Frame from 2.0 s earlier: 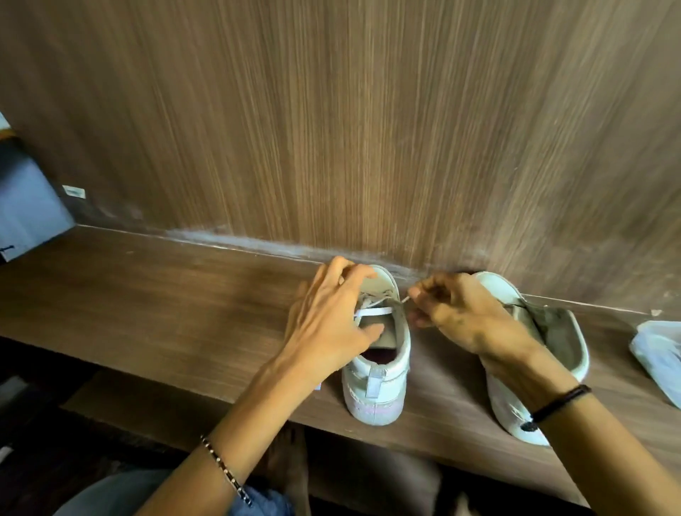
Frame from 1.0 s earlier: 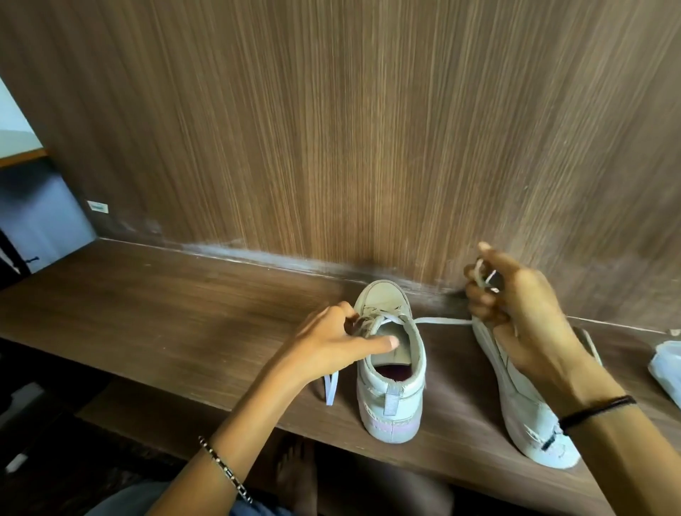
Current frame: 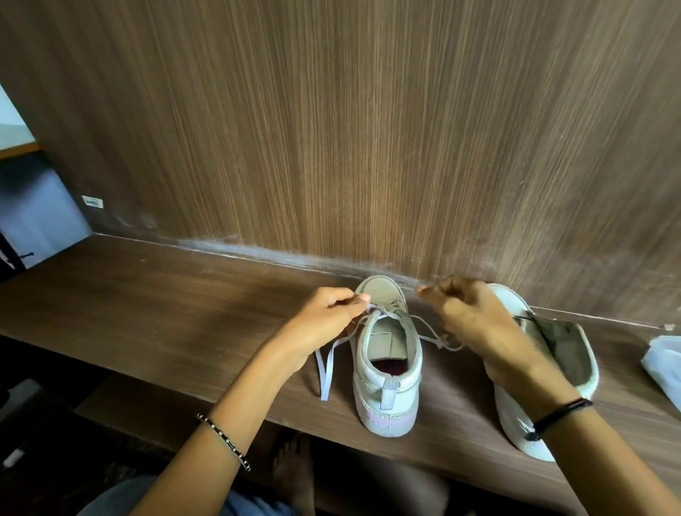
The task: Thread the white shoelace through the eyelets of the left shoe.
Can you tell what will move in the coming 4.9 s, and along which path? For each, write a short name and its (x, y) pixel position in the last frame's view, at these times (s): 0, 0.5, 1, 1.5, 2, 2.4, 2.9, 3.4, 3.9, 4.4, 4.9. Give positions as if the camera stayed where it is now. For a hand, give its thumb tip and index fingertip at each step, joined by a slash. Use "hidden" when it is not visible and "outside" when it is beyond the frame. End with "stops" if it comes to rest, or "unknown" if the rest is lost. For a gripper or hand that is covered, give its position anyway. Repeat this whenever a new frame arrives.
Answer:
left hand: (370, 293)/(373, 304) (372, 305)/(380, 300) (370, 305)/(381, 305) (367, 308)/(382, 306) (373, 318)/(384, 312) (373, 307)/(386, 310) (379, 312)/(383, 313) (380, 306)/(383, 305) (375, 305)/(375, 308) (396, 326)/(392, 313) (381, 325)/(379, 313)
right hand: (418, 284)/(428, 305) (421, 293)/(420, 317) (416, 296)/(417, 319) (408, 317)/(409, 326) (420, 306)/(416, 315) (414, 326)/(401, 315) (413, 311)/(416, 328) (413, 309)/(413, 325) (406, 304)/(413, 325) (407, 310)/(412, 324) (413, 305)/(415, 319)

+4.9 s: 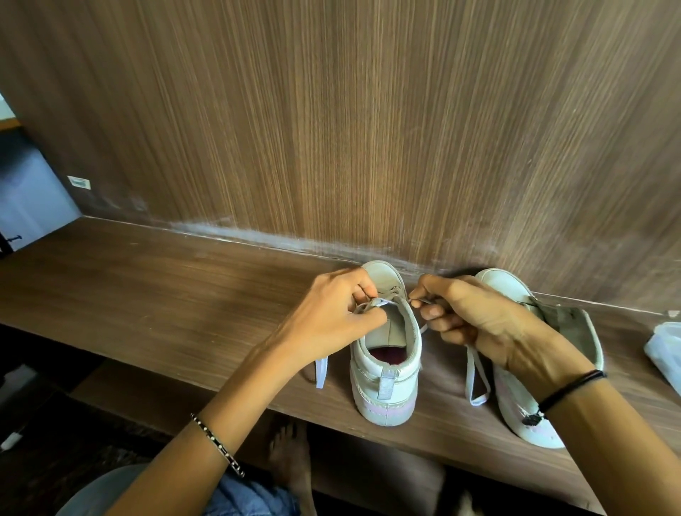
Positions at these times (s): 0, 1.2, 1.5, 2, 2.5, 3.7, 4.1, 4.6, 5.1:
white shoelace: (387, 301) (381, 298) (384, 302) (385, 300) (372, 263) (469, 91) (485, 69) (492, 11) (504, 5)
left hand: (380, 311)/(377, 298) (358, 277)/(358, 300) (358, 283)/(353, 285) (357, 259)/(355, 289) (365, 195)/(376, 223) outside outside outside outside
right hand: (413, 290)/(414, 304) (412, 303)/(415, 308) (416, 308)/(426, 317) (431, 252)/(438, 279) (433, 181)/(439, 229) outside outside outside outside

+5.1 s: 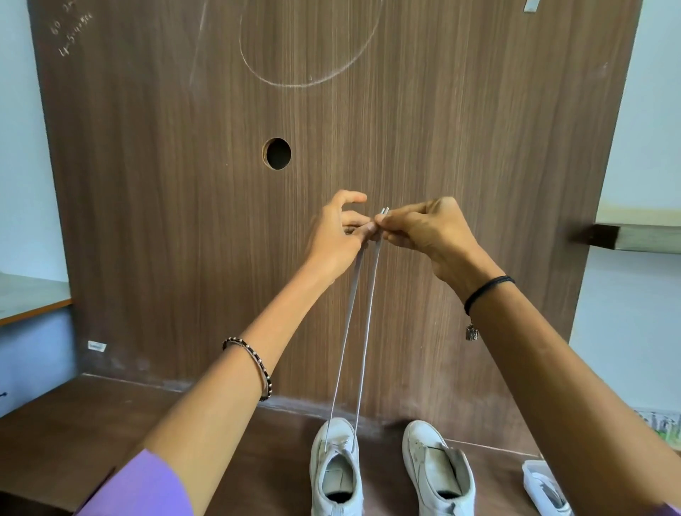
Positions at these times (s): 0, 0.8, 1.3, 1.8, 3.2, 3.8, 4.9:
white shoelace: (366, 319) (361, 320) (361, 326) (364, 321) (335, 421) (346, 424) (338, 434)
left hand: (372, 224)/(364, 198) (367, 218)/(351, 181) (384, 278)/(382, 287) (339, 427)/(330, 438) (335, 415)/(337, 422) (326, 402)/(323, 413) (301, 395)/(304, 405)
right hand: (380, 221)/(382, 226) (375, 212)/(375, 215) (375, 218)/(374, 224) (393, 225)/(388, 238) (315, 442)/(327, 446) (336, 424)/(340, 440) (346, 421)/(346, 440)

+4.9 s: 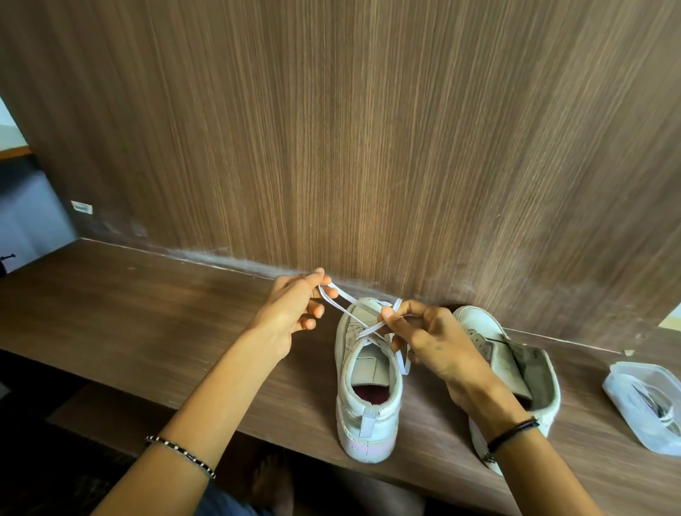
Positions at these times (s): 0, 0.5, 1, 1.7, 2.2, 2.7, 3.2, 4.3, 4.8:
white shoelace: (372, 321) (374, 329) (379, 328) (380, 333) (386, 335) (386, 331) (374, 325) (379, 333) (375, 338)
left hand: (322, 273)/(327, 284) (325, 287)/(315, 273) (380, 306)/(377, 337) (374, 347)/(374, 337) (374, 335)/(381, 333) (383, 324)/(361, 338) (378, 322)/(361, 336) (378, 319)/(371, 335) (358, 324)/(348, 334)
right hand: (384, 308)/(383, 329) (381, 315)/(382, 330) (380, 313)/(380, 326) (388, 320)/(393, 340) (381, 315)/(386, 329) (384, 325)/(389, 322) (370, 342)/(376, 344) (371, 342)/(379, 333) (399, 325)/(412, 352)

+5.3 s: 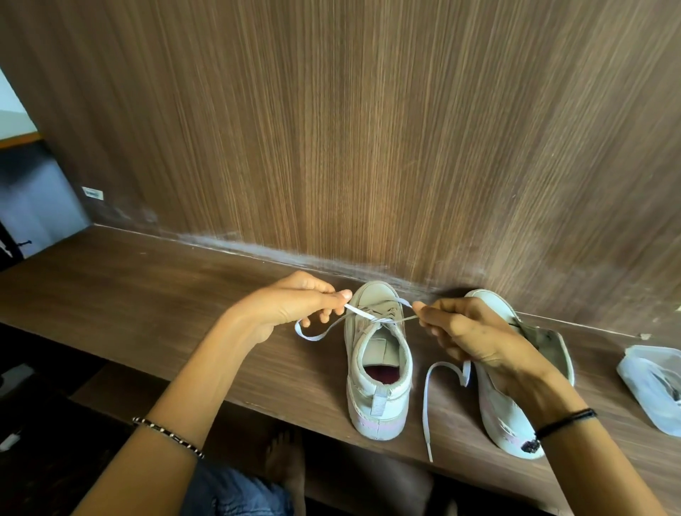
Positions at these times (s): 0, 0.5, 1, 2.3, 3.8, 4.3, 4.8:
left hand: (352, 293)/(342, 317) (344, 278)/(344, 298) (379, 268)/(387, 274) (376, 292)/(379, 286) (359, 285)/(367, 295) (343, 285)/(349, 300) (369, 300)/(395, 293)
right hand: (411, 303)/(424, 328) (424, 283)/(426, 307) (412, 257)/(399, 275) (384, 293)/(380, 283) (418, 296)/(414, 296) (415, 311)/(413, 322) (417, 294)/(413, 297)

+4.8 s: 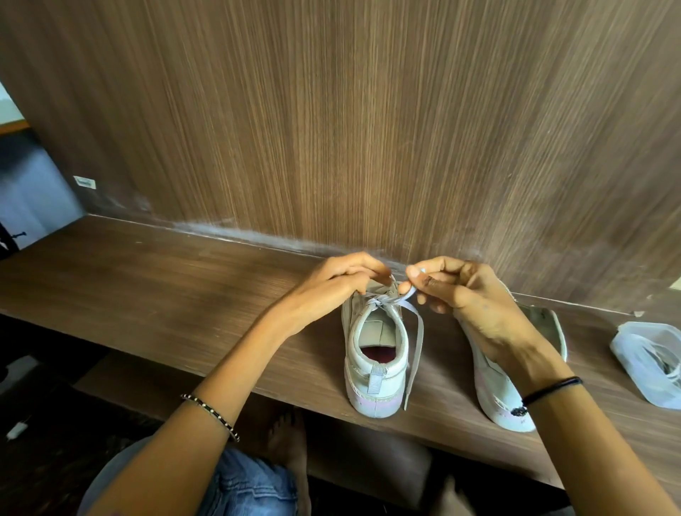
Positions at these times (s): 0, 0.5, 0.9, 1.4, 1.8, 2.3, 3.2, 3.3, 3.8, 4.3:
white shoelace: (388, 300) (392, 294) (397, 291) (396, 297) (391, 299) (381, 298) (376, 300) (376, 299) (365, 304) (381, 300)
left hand: (365, 282)/(390, 275) (385, 303)/(388, 295) (385, 301)/(389, 292) (376, 304)/(388, 294) (379, 302)/(379, 302) (381, 296)/(373, 306) (379, 290)/(380, 300) (379, 289)/(378, 301) (377, 290)/(373, 301) (381, 291)/(385, 296)
right hand: (412, 275)/(408, 278) (410, 260)/(407, 259) (400, 320)/(392, 313) (447, 251)/(435, 238) (413, 268)/(419, 259) (383, 304)/(383, 291) (386, 298)/(393, 307) (385, 296)/(392, 303) (384, 301)/(396, 305) (382, 295)/(400, 301)

